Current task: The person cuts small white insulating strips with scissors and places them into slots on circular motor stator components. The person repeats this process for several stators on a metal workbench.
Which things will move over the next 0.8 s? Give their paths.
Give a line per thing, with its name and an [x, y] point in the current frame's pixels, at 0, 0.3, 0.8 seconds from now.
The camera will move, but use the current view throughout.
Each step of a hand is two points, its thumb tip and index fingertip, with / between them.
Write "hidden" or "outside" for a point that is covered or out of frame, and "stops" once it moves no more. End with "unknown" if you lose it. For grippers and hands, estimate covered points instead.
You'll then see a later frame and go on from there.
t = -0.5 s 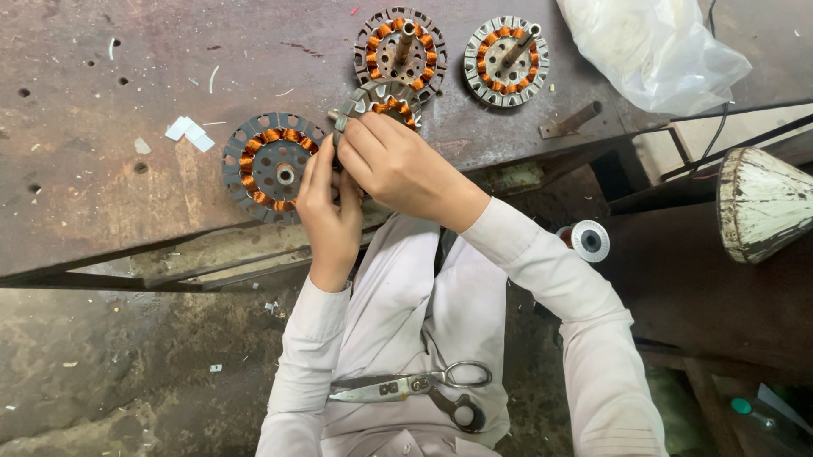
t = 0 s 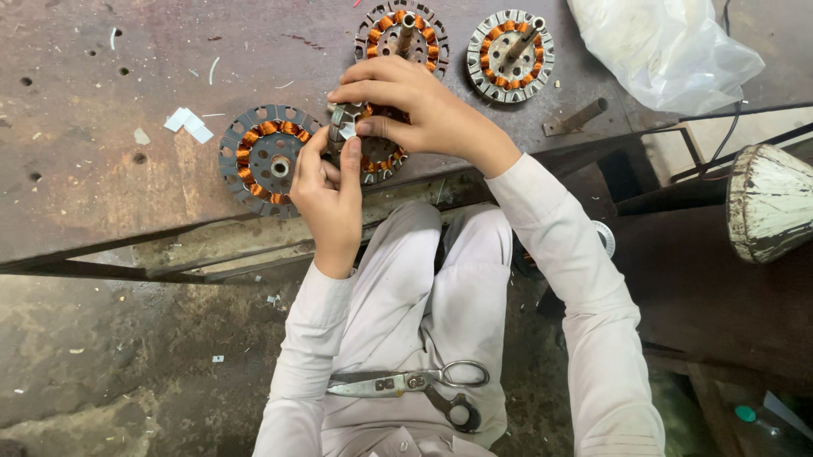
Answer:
left hand: [355, 143]/[333, 126] [342, 139]/[326, 127] [337, 140]/[324, 127]
right hand: [361, 133]/[336, 98] [348, 132]/[334, 110] [345, 132]/[332, 109]

